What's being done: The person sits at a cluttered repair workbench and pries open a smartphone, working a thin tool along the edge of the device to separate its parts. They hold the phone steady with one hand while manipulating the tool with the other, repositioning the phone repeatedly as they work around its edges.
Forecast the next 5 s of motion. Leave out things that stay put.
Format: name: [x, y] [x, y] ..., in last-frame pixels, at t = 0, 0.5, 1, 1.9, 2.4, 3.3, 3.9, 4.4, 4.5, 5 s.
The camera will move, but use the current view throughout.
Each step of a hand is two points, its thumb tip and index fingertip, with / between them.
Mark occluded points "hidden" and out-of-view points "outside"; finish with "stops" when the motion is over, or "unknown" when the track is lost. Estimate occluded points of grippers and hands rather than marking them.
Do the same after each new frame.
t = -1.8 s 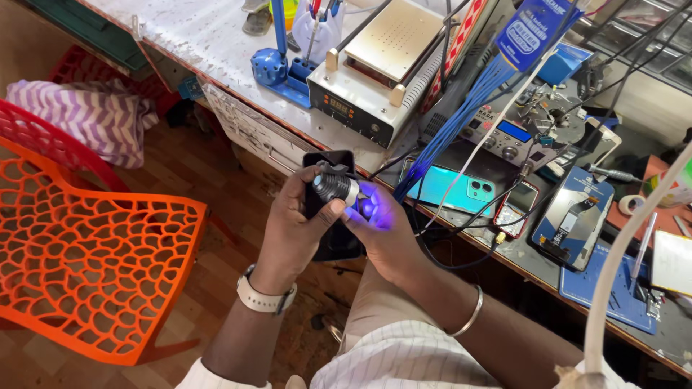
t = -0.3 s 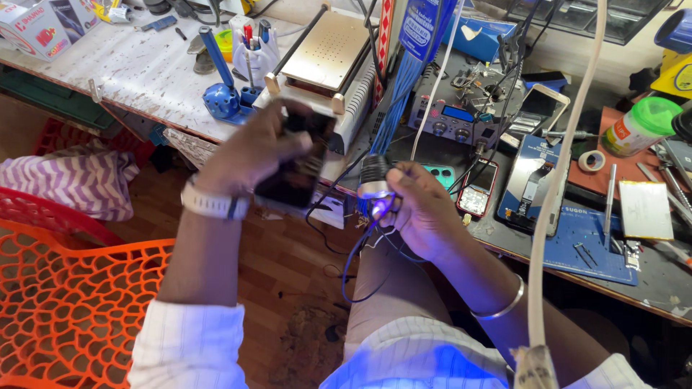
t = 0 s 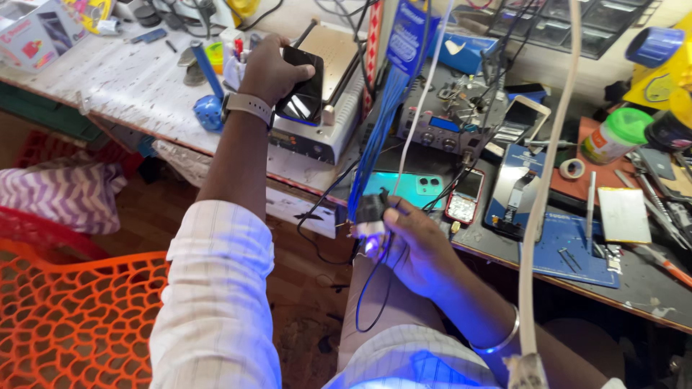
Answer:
black and silver UV lamp: [371, 219] [397, 202] [296, 81] [316, 64] stops
black smartphone: [299, 86] [314, 79] stops
blue phone display panel with flex cable: [516, 189] [516, 189] [516, 189] [516, 189] [516, 189] [516, 164] [545, 129] stops
opened silver and black phone body: hidden hidden hidden hidden hidden [524, 207] [527, 200] [513, 192] [508, 187] [495, 220]
thin silver blade tool: [590, 212] [590, 212] [590, 212] [590, 212] [590, 212] [590, 212] [576, 242] [563, 271] [555, 267] [598, 277]
left hand: [322, 63]/[293, 26] [335, 77]/[328, 83] [319, 83]/[292, 91] [485, 286]/[469, 280] [554, 229]/[517, 165] [525, 160]/[521, 134] [552, 178]/[536, 138] [526, 170]/[505, 142] [519, 164]/[500, 143] [497, 193]/[491, 181]
right hand: [392, 211]/[373, 201] [401, 221]/[393, 189] [361, 226]/[379, 170] [572, 270]/[579, 260] [638, 254]/[649, 247] [625, 253]/[640, 250] [592, 212]/[601, 218] [514, 289]/[556, 250] [509, 279]/[552, 247] [545, 280]/[592, 253]

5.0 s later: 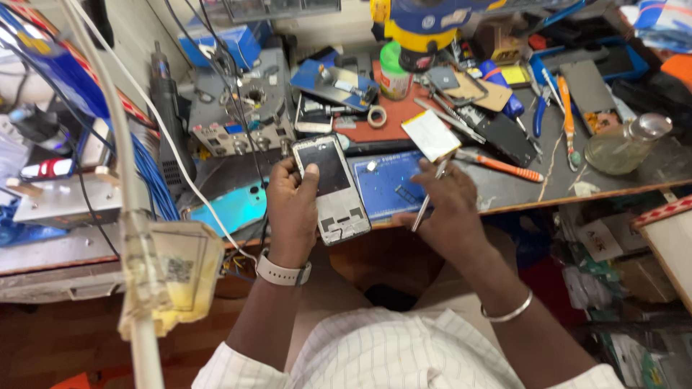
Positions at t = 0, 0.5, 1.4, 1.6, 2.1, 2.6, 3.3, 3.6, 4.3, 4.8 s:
opened silver and black phone body: [331, 189] [353, 190] [369, 196] [369, 197] [368, 196] [367, 197] [365, 198] [368, 198] [359, 202] [358, 201]
thin silver blade tool: [428, 197] [450, 197] [437, 240] [435, 241] [426, 228] [430, 231] [399, 198] [416, 215] outside outside
left hand: [313, 167]/[308, 157] [332, 177]/[327, 167] [354, 176]/[332, 152] [354, 177]/[333, 153] [354, 177]/[332, 152] [352, 177]/[331, 152] [352, 177]/[331, 153] stops
right hand: [392, 221]/[414, 179] [415, 201]/[430, 173] [415, 224]/[419, 216] [414, 225]/[418, 217] [407, 216]/[408, 209] [411, 222]/[411, 213] [384, 193]/[384, 184] [398, 209]/[399, 200] [681, 159]/[690, 156] [675, 151]/[680, 143]

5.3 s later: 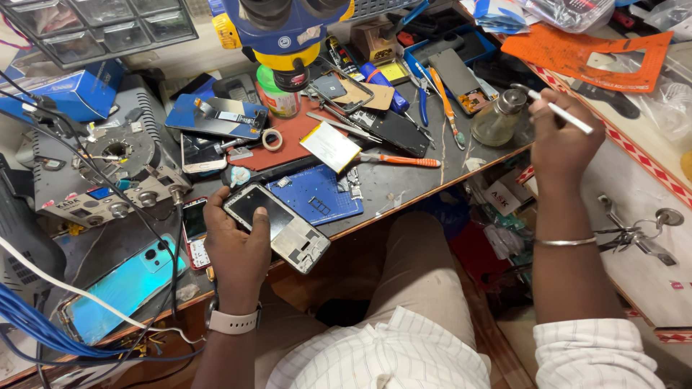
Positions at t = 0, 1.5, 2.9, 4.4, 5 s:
opened silver and black phone body: [277, 227] [279, 229] [291, 225] stops
thin silver blade tool: [558, 109] [547, 120] [369, 251] [351, 236] [343, 233]
left hand: [261, 210]/[228, 189] [256, 209]/[231, 192] [259, 204]/[243, 186] stops
right hand: [541, 103]/[545, 96] [528, 113]/[532, 103] [346, 244]/[347, 235] [324, 232]/[326, 223] [319, 229]/[319, 221]

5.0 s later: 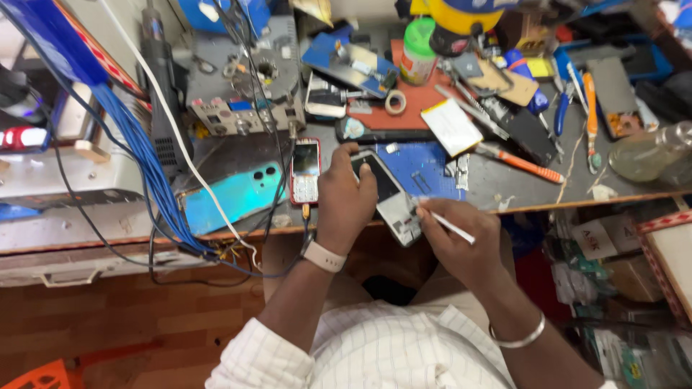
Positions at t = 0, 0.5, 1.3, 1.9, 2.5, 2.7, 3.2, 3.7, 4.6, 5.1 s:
thin silver blade tool: [444, 221] [436, 208] [407, 164] [436, 195] [458, 208] [459, 217] [459, 219] [429, 197] [413, 174] [431, 194]
right hand: [421, 209]/[422, 202] [412, 197]/[414, 192] [388, 162]/[391, 156] [408, 191]/[412, 184] [428, 202]/[433, 195] [435, 212]/[435, 203] [435, 216]/[435, 207] [412, 193]/[411, 184] [396, 173]/[396, 165] [411, 187]/[410, 181]

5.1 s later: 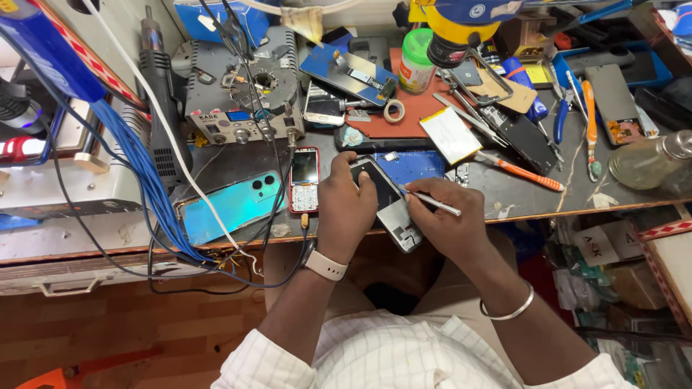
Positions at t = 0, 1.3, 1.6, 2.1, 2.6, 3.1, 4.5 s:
thin silver blade tool: [431, 201] [410, 184] [424, 206] [433, 220] [426, 210] [410, 194] [424, 211]
right hand: [411, 194]/[410, 187] [395, 182]/[397, 175] [406, 200]/[407, 191] [418, 212]/[414, 202] [411, 204]/[408, 194] [399, 190]/[395, 179] [410, 207]/[406, 196]

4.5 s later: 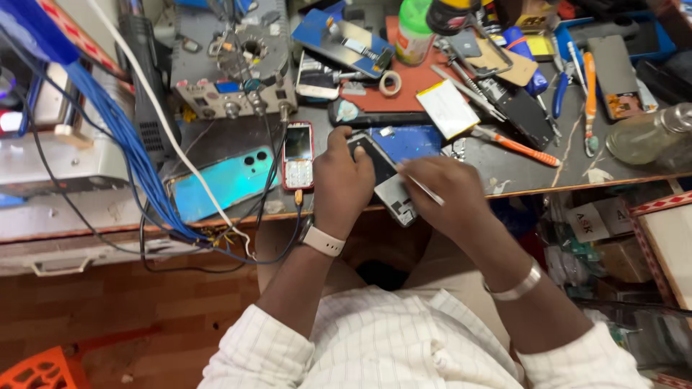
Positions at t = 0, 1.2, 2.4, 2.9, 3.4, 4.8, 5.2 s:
thin silver blade tool: [421, 186] [415, 178] [468, 194] [436, 184] [446, 197] [443, 203] [444, 203]
right hand: [406, 181]/[403, 170] [397, 171]/[396, 164] [438, 191]/[444, 186] [412, 181]/[419, 175] [420, 190]/[427, 182] [420, 189]/[427, 187] [417, 191]/[423, 191]

